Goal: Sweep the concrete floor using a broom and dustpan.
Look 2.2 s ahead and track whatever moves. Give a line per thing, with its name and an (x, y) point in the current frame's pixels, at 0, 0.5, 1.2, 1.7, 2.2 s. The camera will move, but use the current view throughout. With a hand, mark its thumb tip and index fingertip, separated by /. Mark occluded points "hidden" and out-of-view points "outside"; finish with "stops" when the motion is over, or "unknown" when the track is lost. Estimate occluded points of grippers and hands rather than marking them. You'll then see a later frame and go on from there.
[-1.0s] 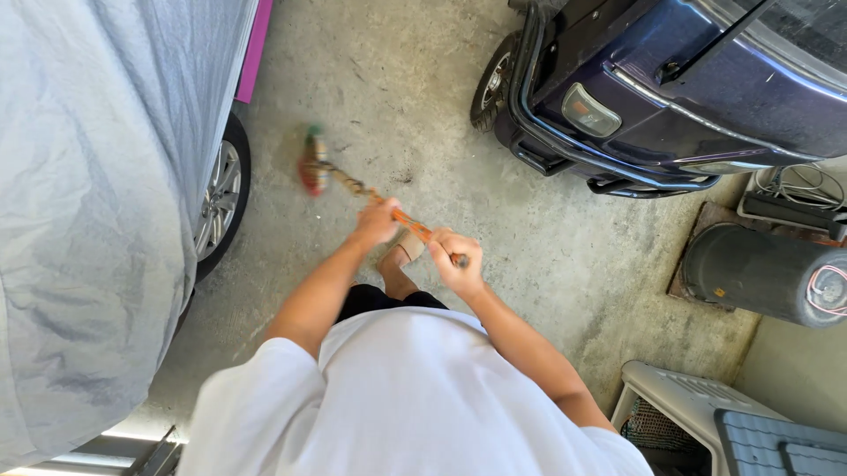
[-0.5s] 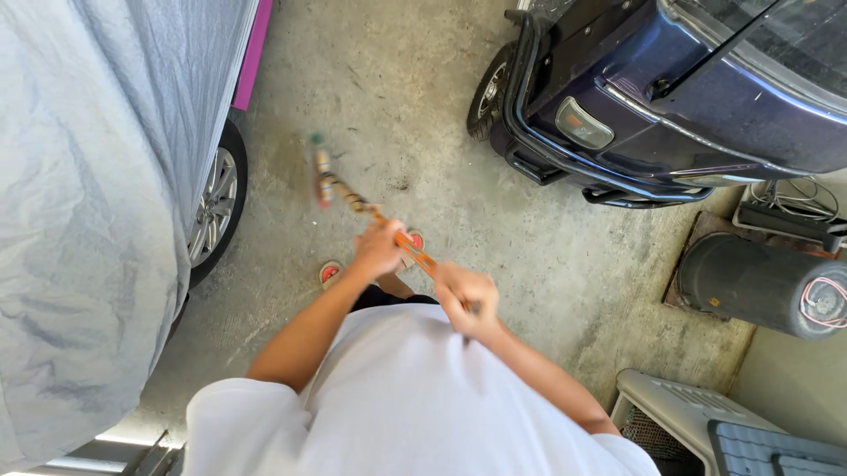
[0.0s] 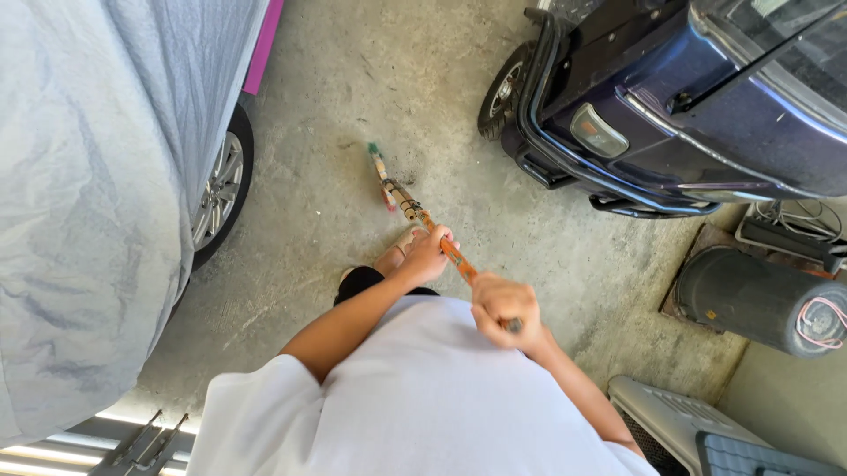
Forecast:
broom with orange handle: (434, 230) (391, 112) outside outside outside
left hand: (455, 245)/(448, 239) (407, 140)/(406, 131) (354, 54)/(351, 48) (405, 9)/(390, 7) outside
right hand: (475, 304)/(505, 321) (430, 151)/(428, 161) (345, 10)/(345, 24) outside outside

